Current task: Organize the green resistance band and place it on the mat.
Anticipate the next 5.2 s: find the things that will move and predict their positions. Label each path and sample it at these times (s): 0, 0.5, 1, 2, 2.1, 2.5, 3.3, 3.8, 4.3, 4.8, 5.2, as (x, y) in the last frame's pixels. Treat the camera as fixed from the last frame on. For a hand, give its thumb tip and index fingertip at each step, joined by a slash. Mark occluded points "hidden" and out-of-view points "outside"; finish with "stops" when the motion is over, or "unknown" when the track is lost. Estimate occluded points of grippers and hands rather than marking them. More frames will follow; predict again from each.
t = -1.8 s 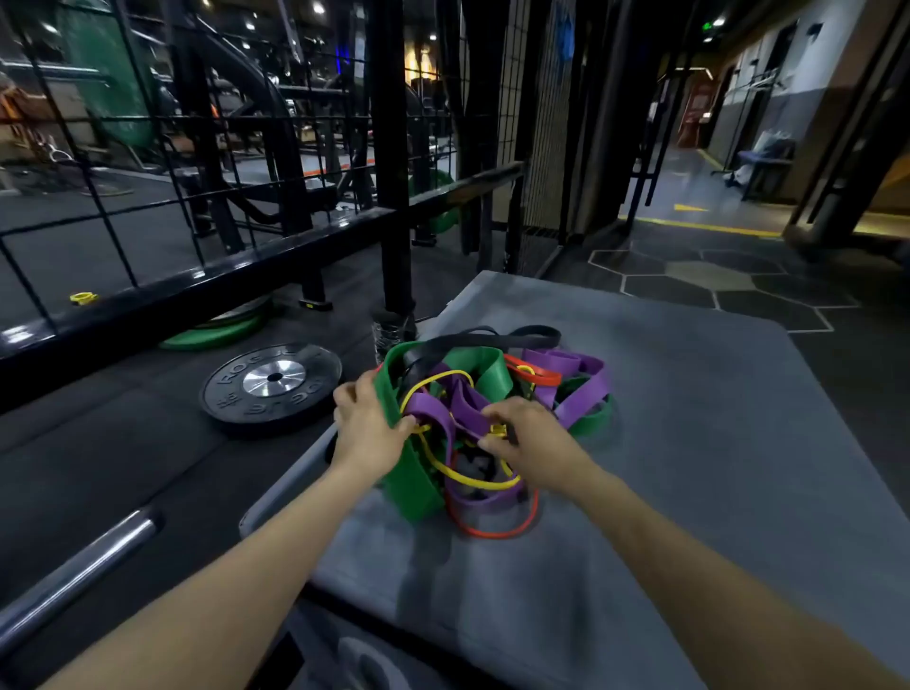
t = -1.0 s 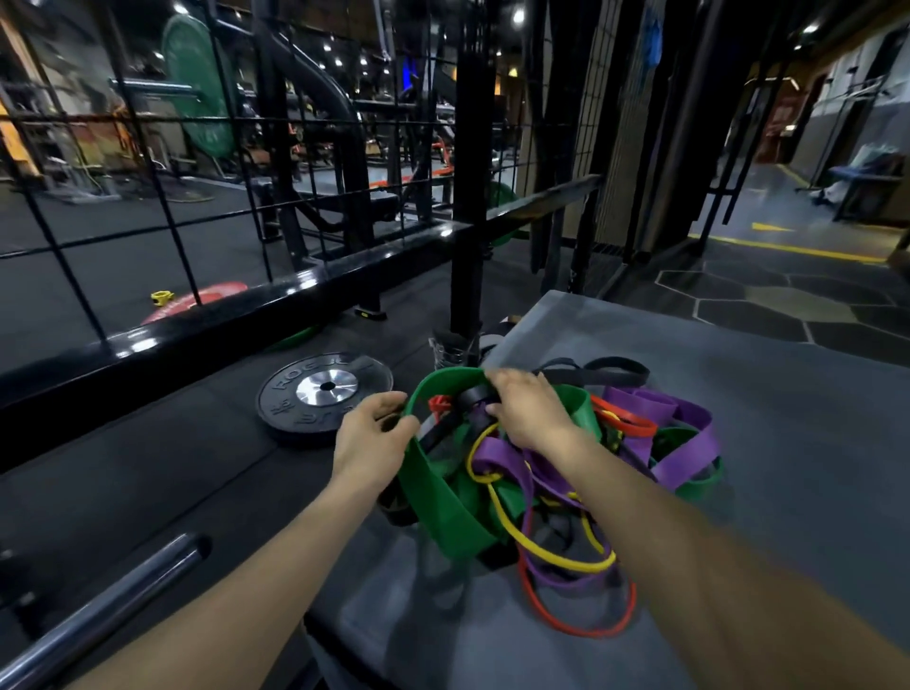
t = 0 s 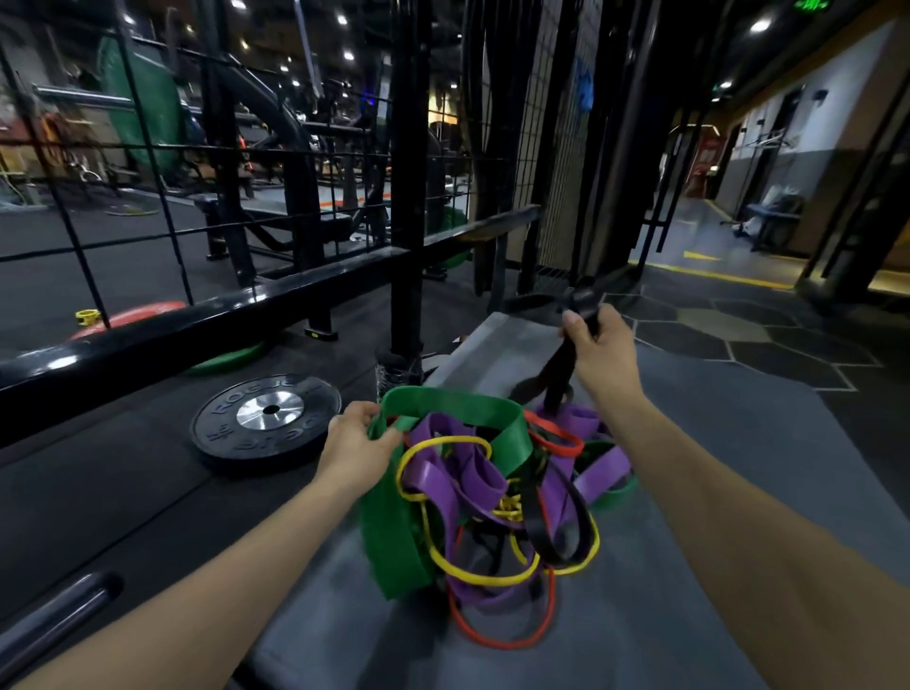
green resistance band: (391, 491) (392, 490) (389, 504) (524, 438) (540, 461) (543, 387) (506, 366) (528, 311) (634, 321) (608, 326) (518, 359)
black resistance band: (557, 377) (548, 391) (721, 596) stops
left hand: (404, 421)/(382, 405) (414, 437)/(407, 430) (406, 442)/(398, 411) (565, 411)/(549, 372) (585, 426)/(577, 396) (579, 305)/(566, 292) (449, 427)/(452, 419) (566, 193)/(577, 159) (618, 458)/(560, 356) (565, 370)/(563, 348) (661, 156)/(561, 239)
right hand: (570, 309)/(571, 327) (533, 361)/(556, 344) (554, 425)/(541, 417) (582, 357)/(564, 341) (571, 353)/(560, 335) (525, 437)/(534, 391) (603, 346)/(607, 391) (455, 371)/(506, 295) (647, 194)/(671, 210) (704, 258)/(694, 331) (653, 283)/(555, 337)

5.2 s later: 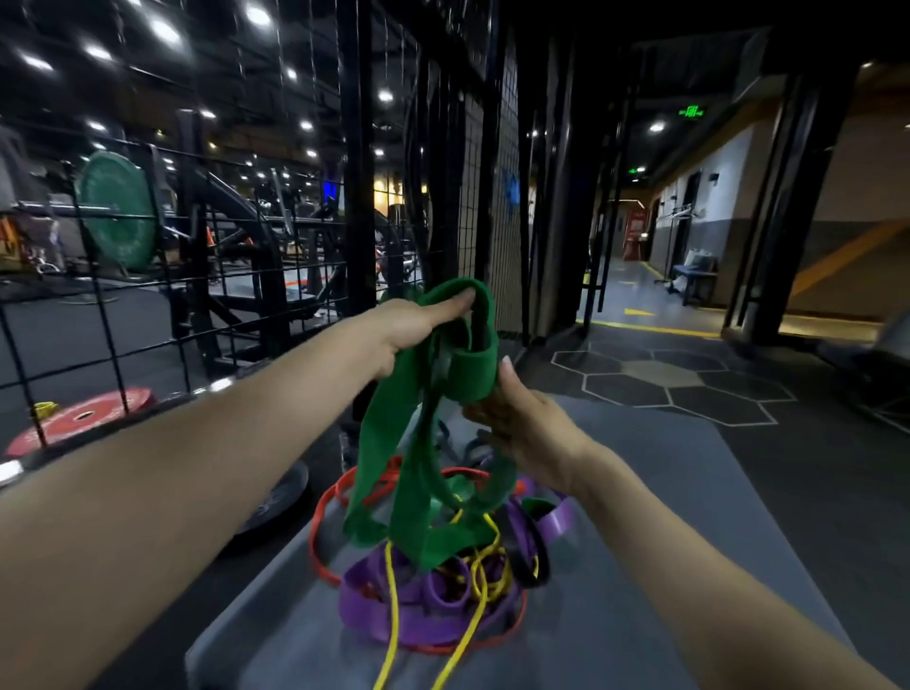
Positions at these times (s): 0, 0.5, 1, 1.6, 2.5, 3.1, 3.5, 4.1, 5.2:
green resistance band: (427, 413) (476, 473) (564, 439) (512, 332) (592, 429) (545, 427) (634, 507) (613, 602) (586, 581)
black resistance band: (526, 541) (526, 541) (526, 541) (526, 541) (526, 541) (526, 541) (526, 541) (526, 541) (458, 454)
purple resistance band: (419, 590) (419, 590) (419, 590) (419, 590) (419, 590) (419, 590) (419, 590) (419, 590) (453, 580)
thin red resistance band: (348, 498) (348, 498) (348, 498) (348, 498) (348, 498) (348, 498) (348, 498) (348, 498) (403, 474)
left hand: (486, 293)/(456, 331) (550, 455)/(539, 430) (486, 520)/(466, 469) (436, 293)/(444, 282) (526, 429)/(513, 386) (538, 260)/(544, 250) (553, 372)/(552, 360) (607, 526)/(608, 525) (495, 470)/(489, 440)
right hand: (497, 361)/(454, 396) (528, 451)/(525, 377) (583, 386)/(565, 387) (591, 416)/(593, 418) (607, 334)/(597, 305) (727, 296)/(721, 283) (702, 350)/(694, 330) (684, 492)/(716, 487) (628, 494)/(637, 494)

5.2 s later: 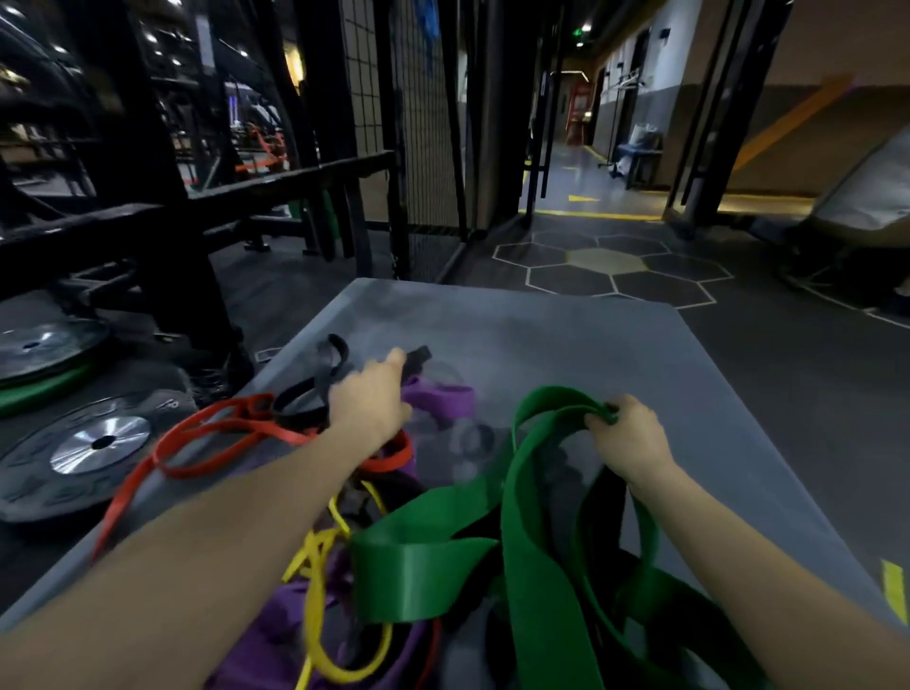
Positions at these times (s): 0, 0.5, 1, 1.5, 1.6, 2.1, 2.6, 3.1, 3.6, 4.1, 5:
green resistance band: (533, 534) (470, 520) (482, 573) (536, 579) (564, 585) (598, 582) (631, 625) (629, 614) (650, 629) outside outside
black resistance band: (327, 391) (130, 443) hidden hidden hidden hidden hidden hidden hidden hidden hidden
purple resistance band: (320, 598) (216, 629) outside stops
thin red resistance band: (235, 434) (187, 511) (148, 507) stops
left hand: (403, 401)/(393, 359) (243, 474)/(257, 426) (324, 439)/(329, 452) outside/(531, 606) outside/(517, 623) (396, 600)/(385, 547) outside/(545, 627) outside outside outside/(861, 510) (886, 214)/outside
right hand: (588, 414)/(599, 411) (494, 400)/(509, 392) (516, 417)/(534, 399) (587, 651)/(586, 597) (611, 685)/(597, 634) (774, 582)/(736, 533) outside outside outside (881, 562)/outside unknown

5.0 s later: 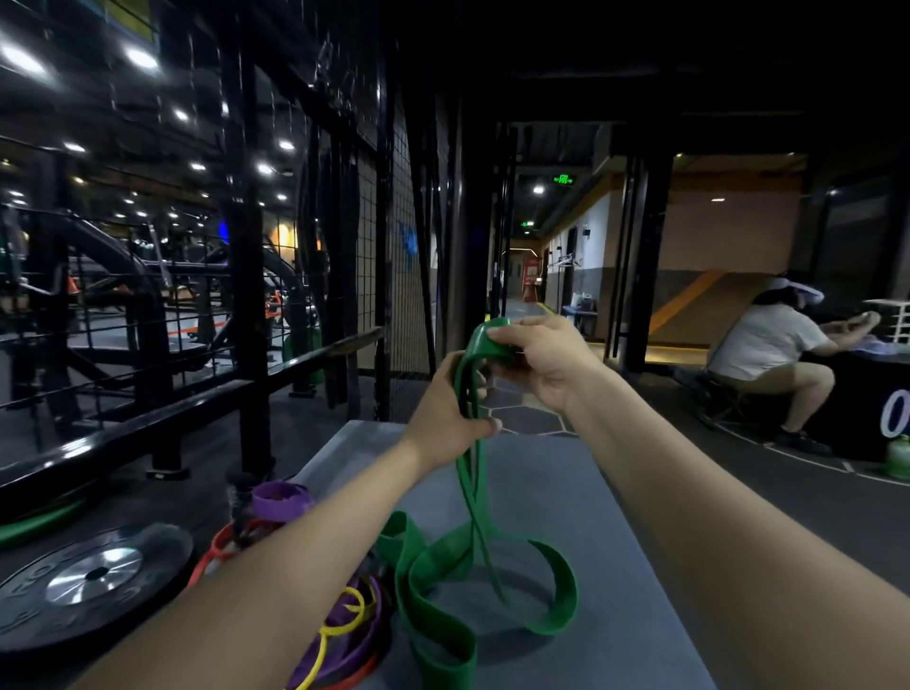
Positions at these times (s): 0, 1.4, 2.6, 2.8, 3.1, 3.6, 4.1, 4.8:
green resistance band: (473, 505) (458, 502) (572, 444) (542, 435) (549, 426) (560, 523) (531, 467) (452, 345)
left hand: (501, 420)/(488, 367) (483, 470)/(495, 455) (428, 371)/(422, 380) (426, 369)/(423, 376) (424, 389)/(426, 394) (536, 431)/(508, 371) (528, 258)/(533, 264) (489, 313)/(497, 279)
right hand: (487, 334)/(491, 337) (585, 345)/(586, 350) (537, 397)/(534, 410) (543, 467)/(535, 424) (556, 440)/(556, 424) (537, 373)/(522, 353) (545, 372)/(537, 346) (546, 225)/(515, 216)

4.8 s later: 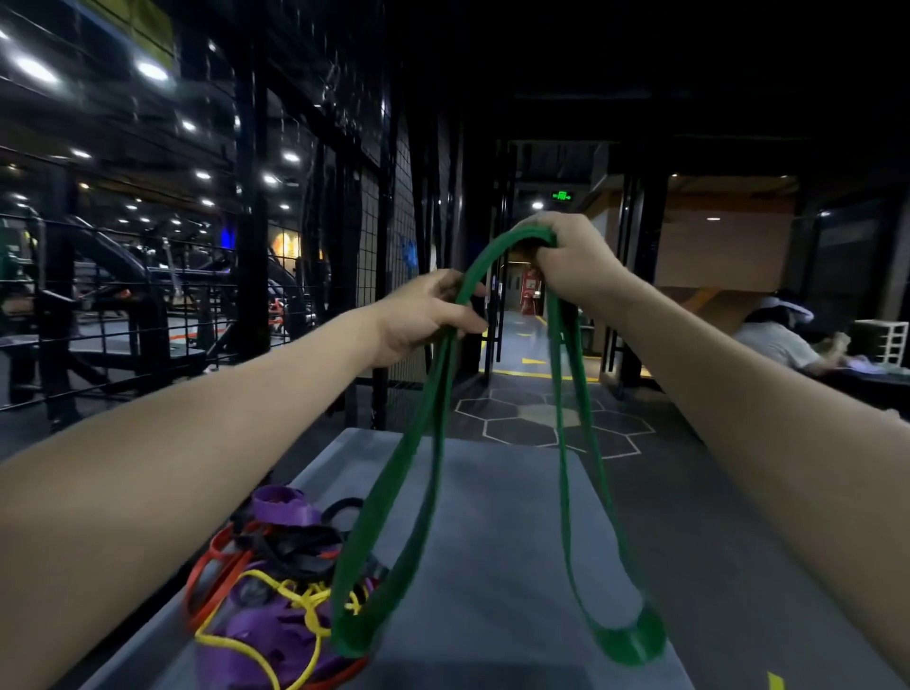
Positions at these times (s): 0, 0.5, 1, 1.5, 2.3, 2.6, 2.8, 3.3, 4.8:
green resistance band: (448, 356) (516, 473) (424, 404) (478, 479) (486, 512) (516, 461) (508, 450) (494, 424) (491, 530)
left hand: (482, 327)/(490, 297) (493, 362)/(498, 333) (465, 361)/(479, 338) (535, 416)/(502, 362) (565, 456)/(525, 401) (530, 514)/(524, 485) (513, 489)/(513, 463) (464, 439)/(474, 417) (503, 544)/(505, 518)
right hand: (535, 248)/(507, 239) (515, 277)/(485, 263) (524, 273)/(487, 278) (517, 300)/(488, 283) (521, 310)/(489, 288) (603, 303)/(578, 279) (674, 353)/(649, 332) (605, 420)/(605, 405) (514, 524)/(512, 520)

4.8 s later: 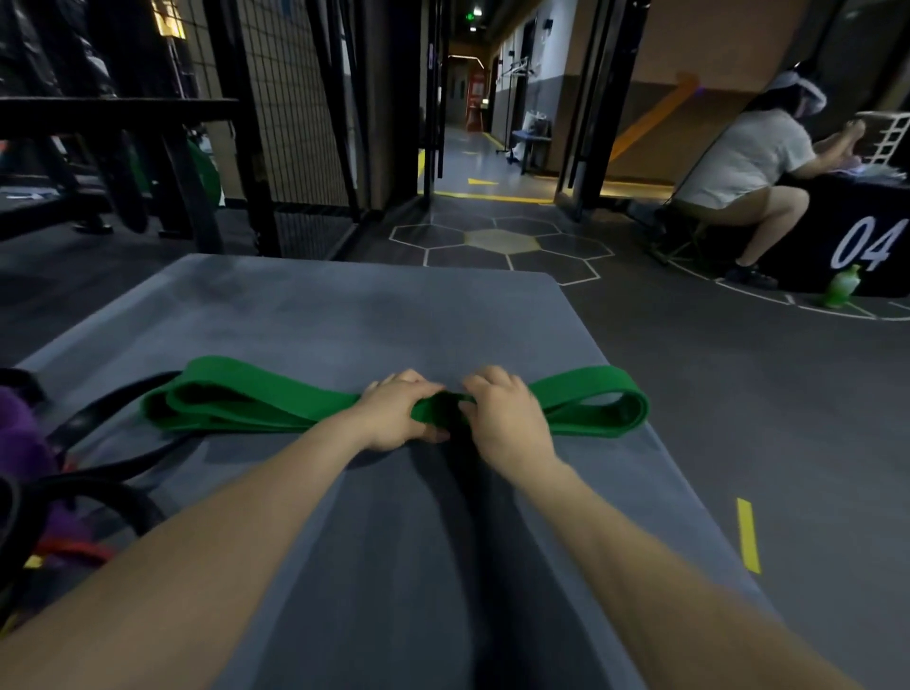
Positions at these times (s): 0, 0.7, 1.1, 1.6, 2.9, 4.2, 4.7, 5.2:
green resistance band: (427, 410) (411, 410) (458, 412) (433, 414) (413, 414) (413, 413) (397, 415) (391, 413)
black resistance band: (85, 469) (85, 469) (85, 469) (126, 512) (50, 545) (84, 553) stops
left hand: (449, 432)/(452, 385) (286, 419)/(303, 379) (238, 379)/(269, 365) (177, 419)/(180, 371) (105, 468)/(115, 482) (166, 421)/(179, 394) (160, 424)/(168, 397) (147, 408)/(166, 399)
right hand: (469, 399)/(465, 391) (458, 411)/(458, 407) (368, 433)/(365, 411) (285, 431)/(292, 385) (301, 403)/(287, 381) (241, 436)/(233, 396) (234, 438)/(214, 422) (219, 402)/(195, 385)

